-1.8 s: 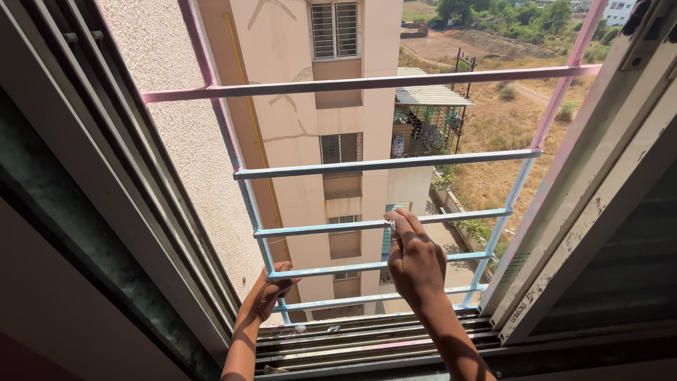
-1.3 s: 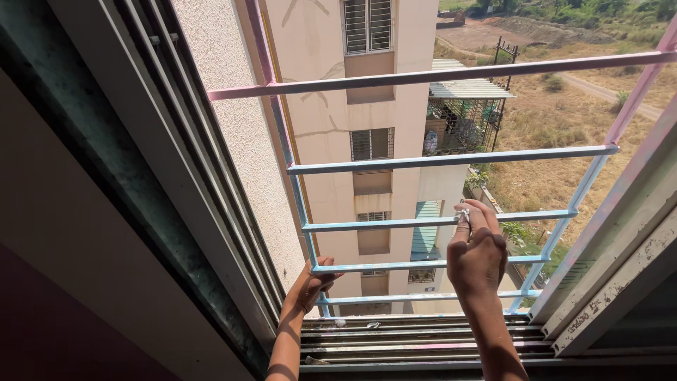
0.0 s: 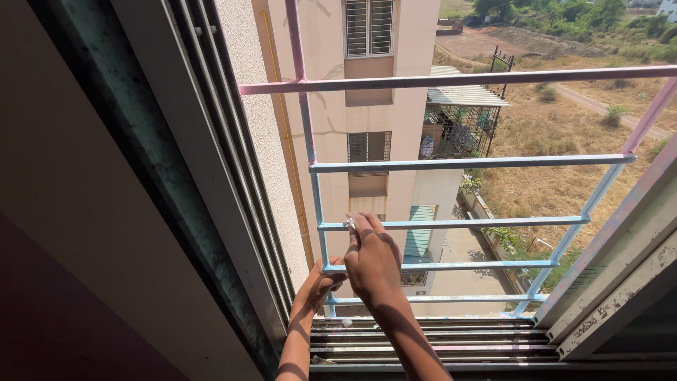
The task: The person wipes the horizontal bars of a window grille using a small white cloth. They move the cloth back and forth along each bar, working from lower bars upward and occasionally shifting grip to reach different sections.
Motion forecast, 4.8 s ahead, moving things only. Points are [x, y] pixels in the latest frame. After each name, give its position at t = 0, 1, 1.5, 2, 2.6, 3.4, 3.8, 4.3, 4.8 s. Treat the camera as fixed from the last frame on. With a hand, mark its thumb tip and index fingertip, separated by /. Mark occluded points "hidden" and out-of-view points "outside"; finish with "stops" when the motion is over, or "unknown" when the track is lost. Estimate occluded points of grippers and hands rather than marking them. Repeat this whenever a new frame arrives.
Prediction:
small white cloth: [350, 223] [385, 223] [348, 224] [357, 224] [493, 214] [523, 217] [502, 221] [461, 222] [491, 221]
left hand: [351, 268]/[340, 266] [342, 267]/[335, 270] [342, 269]/[336, 265] [337, 274]/[338, 273] [333, 272]/[335, 274] [329, 246]/[328, 271] [333, 248]/[327, 276] [334, 253]/[330, 279] [339, 254]/[332, 281]
right hand: [360, 235]/[357, 216] [369, 233]/[371, 211] [359, 231]/[356, 217] [375, 236]/[368, 222] [488, 220]/[479, 212] [526, 223]/[512, 209] [518, 223]/[506, 206] [483, 231]/[472, 210] [485, 226]/[483, 208]

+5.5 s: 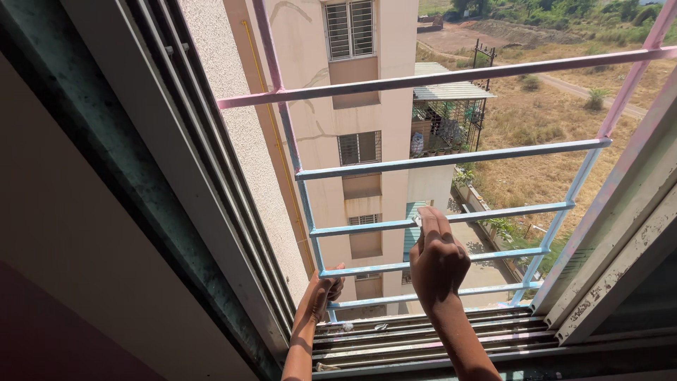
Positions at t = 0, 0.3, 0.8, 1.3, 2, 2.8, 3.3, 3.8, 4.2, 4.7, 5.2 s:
small white cloth: [418, 220] [366, 228] [391, 223] [355, 224] [364, 224] [311, 232] [385, 221] [514, 206] [537, 210] [488, 211] [454, 215]
left hand: [341, 261]/[332, 284] [341, 263]/[334, 286] [341, 262]/[336, 284] [339, 259]/[338, 274] [338, 259]/[340, 272] [340, 262]/[338, 250] [337, 265]/[331, 287] stops
right hand: [418, 233]/[416, 212] [387, 236]/[382, 218] [385, 230]/[378, 209] [366, 240]/[366, 215] [361, 235]/[358, 214] [340, 243]/[333, 222] [393, 234]/[390, 215] [506, 202]/[495, 196] [527, 208]/[517, 199] [505, 208]/[494, 200] [463, 225]/[454, 213]

